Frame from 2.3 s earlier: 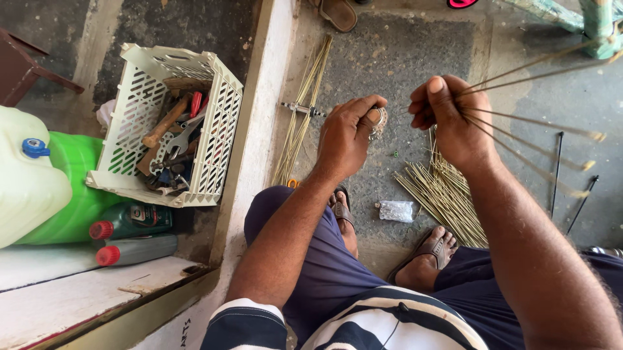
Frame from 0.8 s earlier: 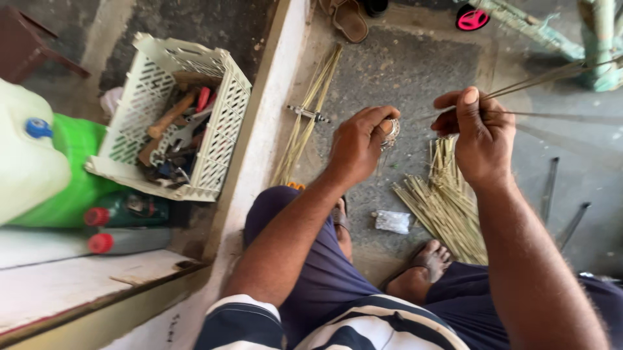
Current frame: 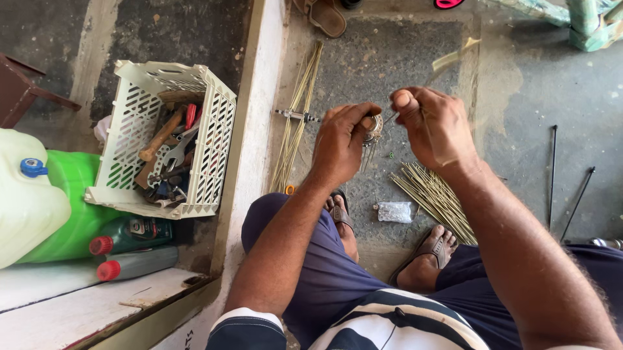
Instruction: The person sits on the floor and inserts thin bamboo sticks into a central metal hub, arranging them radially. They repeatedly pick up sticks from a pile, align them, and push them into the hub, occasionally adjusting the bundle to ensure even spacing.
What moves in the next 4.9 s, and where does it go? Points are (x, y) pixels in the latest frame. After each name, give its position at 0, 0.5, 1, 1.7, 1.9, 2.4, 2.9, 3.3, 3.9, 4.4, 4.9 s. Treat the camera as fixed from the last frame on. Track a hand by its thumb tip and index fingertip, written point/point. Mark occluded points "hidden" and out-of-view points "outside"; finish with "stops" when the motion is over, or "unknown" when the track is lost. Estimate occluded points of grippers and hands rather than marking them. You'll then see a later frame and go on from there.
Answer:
metal wheel hub: (372, 127) (370, 129) (367, 127) (373, 128) (376, 131) (371, 130) (368, 134) (368, 131) (361, 127) (360, 114) (361, 113)
bunch of thin golden sticks: (421, 109) (463, 107) (485, 105) (458, 78) (427, 94) (464, 80) (459, 113) (448, 106) hidden hidden hidden
bunch of thin golden sticks: hidden hidden hidden hidden hidden hidden hidden hidden hidden (435, 204) (453, 166)
left hand: (372, 117)/(377, 107) (369, 118)/(375, 107) (366, 116)/(372, 106) (369, 117)/(377, 106) (371, 117)/(379, 106) (377, 121)/(377, 107) (379, 117)/(369, 111) (380, 116)/(370, 111) (367, 111)/(358, 106) (366, 110)/(358, 104) (370, 105)/(361, 100)
right hand: (407, 94)/(399, 103) (415, 81)/(408, 98) (433, 79)/(418, 93) (396, 80)/(392, 102) (384, 89)/(389, 109) (439, 95)/(434, 90) (412, 126)/(416, 125) (399, 124)/(404, 121) (427, 163)/(429, 161) (439, 207)/(441, 211) (447, 168)/(448, 171)

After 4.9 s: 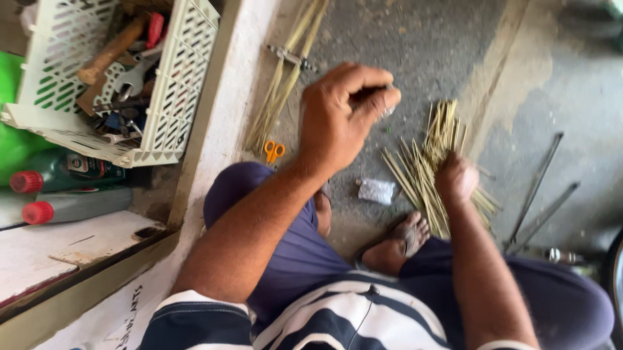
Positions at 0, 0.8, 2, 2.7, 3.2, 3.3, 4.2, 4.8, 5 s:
metal wheel hub: (382, 102) (389, 118) (389, 128) (394, 133) (390, 130) (391, 130) (390, 129) (393, 133) (393, 122)
bunch of thin golden sticks: (454, 156) (523, 134) (608, 117) (451, 54) outside (622, 87) outside hidden hidden
left hand: (397, 94)/(388, 83) (402, 107)/(394, 94) (403, 112)/(400, 96) (405, 121)/(406, 104) (401, 118)/(402, 100) (400, 117)/(403, 100) (401, 116)/(405, 101) (400, 121)/(410, 104) (406, 123)/(410, 87)
right hand: (446, 157)/(446, 160) (496, 138)/(484, 139) outside/(560, 113) (452, 86)/(476, 113) outside/(578, 91) outside/(564, 87) (556, 85)/(524, 94) (416, 111)/(413, 99) (410, 109)/(408, 92)

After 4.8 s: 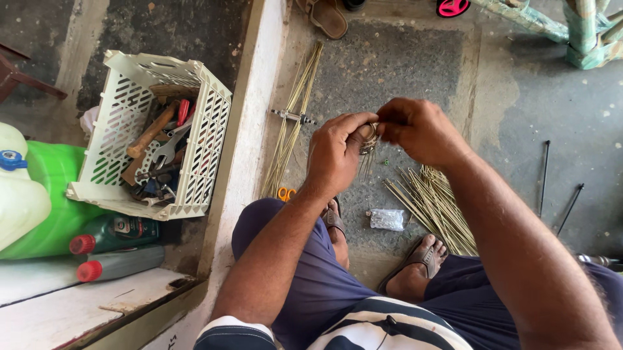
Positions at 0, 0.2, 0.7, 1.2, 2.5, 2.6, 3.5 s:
bunch of thin golden sticks: hidden hidden hidden hidden (453, 178) (446, 180) (525, 85)
left hand: (370, 127)/(374, 115) (375, 129)/(370, 103) (370, 153)/(360, 98) (373, 153)/(363, 102) (379, 157)/(369, 106) stops
right hand: (383, 123)/(380, 115) (379, 123)/(376, 112) (384, 136)/(385, 127) (435, 210)/(447, 210) (440, 180)/(439, 185) (438, 181)/(438, 186) (508, 85)/(506, 82)

